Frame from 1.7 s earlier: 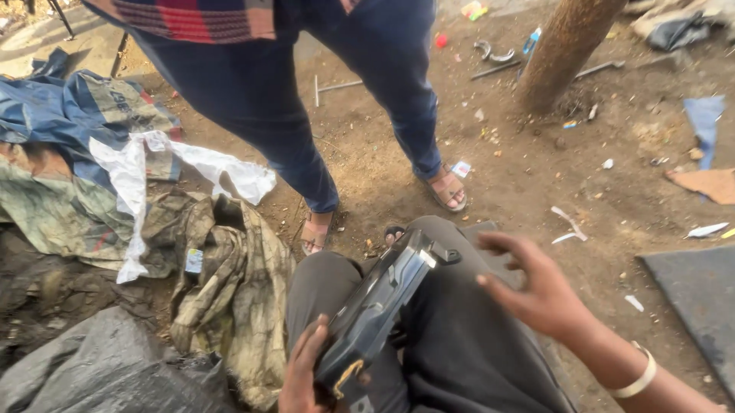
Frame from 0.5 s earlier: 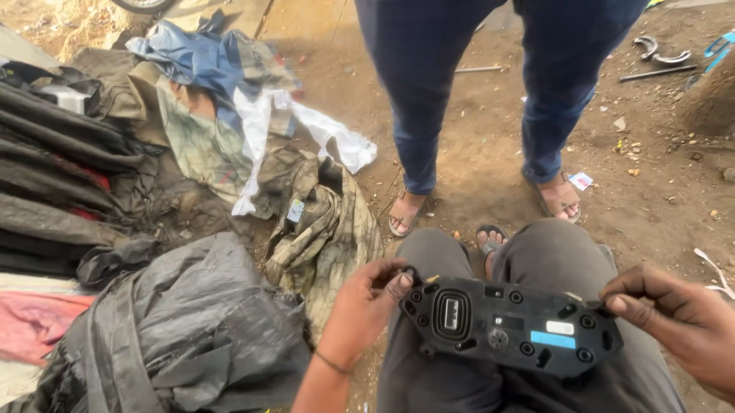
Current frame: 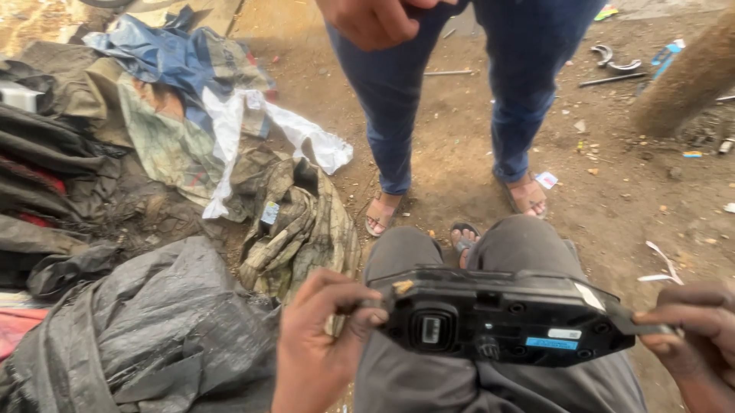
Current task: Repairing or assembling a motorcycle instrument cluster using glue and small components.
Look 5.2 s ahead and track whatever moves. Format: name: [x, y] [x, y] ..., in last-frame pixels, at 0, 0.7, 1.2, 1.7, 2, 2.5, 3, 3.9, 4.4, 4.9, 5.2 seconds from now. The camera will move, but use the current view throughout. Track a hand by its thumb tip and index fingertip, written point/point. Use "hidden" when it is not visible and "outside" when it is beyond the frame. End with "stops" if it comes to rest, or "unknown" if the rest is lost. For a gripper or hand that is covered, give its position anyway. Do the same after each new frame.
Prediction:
black motorcycle instrument cluster: [496, 319] [501, 344] [499, 334] [463, 303] [460, 296] [478, 307] [543, 341] [489, 304] [542, 300] [501, 293] [553, 295]
left hand: [380, 299]/[374, 292] [355, 340]/[350, 328] [345, 337]/[342, 327] [383, 310]/[377, 304] [406, 324]/[367, 271] [409, 341]/[371, 274] [325, 391]/[357, 353] [404, 315]/[383, 298] [420, 349]/[397, 298] [424, 356]/[407, 311] [431, 352]/[415, 316]
right hand: [629, 318]/[627, 304] [685, 322]/[682, 311] [715, 310]/[696, 301] [560, 284]/[554, 281] [544, 304]/[557, 261] [553, 319]/[565, 253] [734, 292]/[707, 275] [556, 291]/[542, 275] [641, 271]/[628, 251] unknown

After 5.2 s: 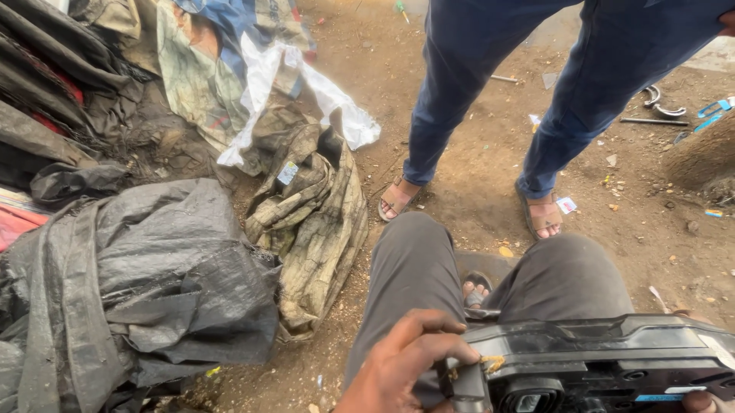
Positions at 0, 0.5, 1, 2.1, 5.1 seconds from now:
black motorcycle instrument cluster: [603, 367] [622, 376] [631, 387] [620, 367] [473, 334]
left hand: [473, 399]/[465, 351] [487, 389]/[475, 360] [507, 393]/[539, 375] [455, 393]/[476, 326] unknown
right hand: [670, 380]/[649, 352] outside/[683, 384] unknown

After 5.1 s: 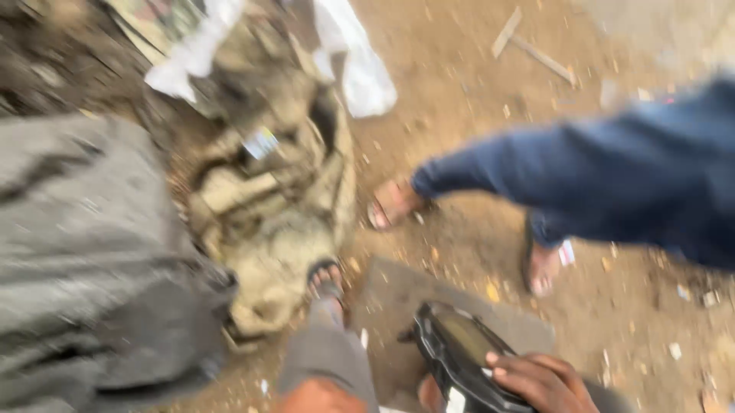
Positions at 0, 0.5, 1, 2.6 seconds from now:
black motorcycle instrument cluster: [473, 361] [443, 158] [388, 19] outside
right hand: [513, 396]/[507, 369] [483, 219]/[470, 210] [439, 109]/[408, 82] outside

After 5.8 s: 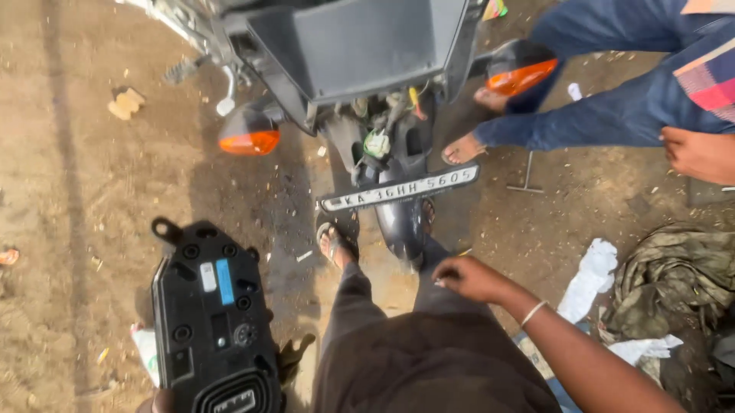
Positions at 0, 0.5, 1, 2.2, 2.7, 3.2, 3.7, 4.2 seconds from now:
black motorcycle instrument cluster: hidden hidden [263, 321] [336, 330] [354, 314] [352, 275] [342, 273] [342, 267]
wiring harness plug with black boot: hidden hidden hidden [400, 221] [406, 236] [391, 232] [390, 235] [382, 234]
right hand: [441, 288]/[436, 281] [537, 232]/[528, 238] [461, 247]/[459, 230] [405, 233]/[385, 239] [417, 217]/[408, 220] [400, 228]/[380, 218] [400, 236]/[381, 223] [399, 234]/[391, 226]

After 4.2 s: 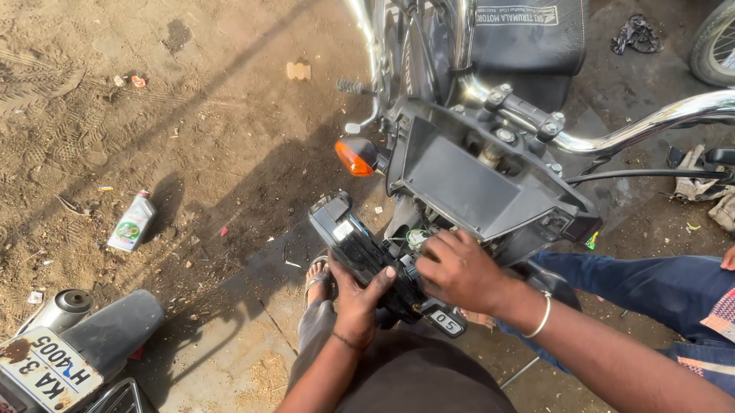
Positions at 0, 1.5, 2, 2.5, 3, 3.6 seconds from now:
wiring harness plug with black boot: [416, 267] [418, 251] [409, 260] [406, 258] [404, 261] [400, 258]
right hand: [425, 280]/[429, 269] [435, 253]/[432, 246] [436, 264]/[421, 254] [435, 262]/[417, 253] [437, 264]/[422, 259] [424, 273]/[407, 261]

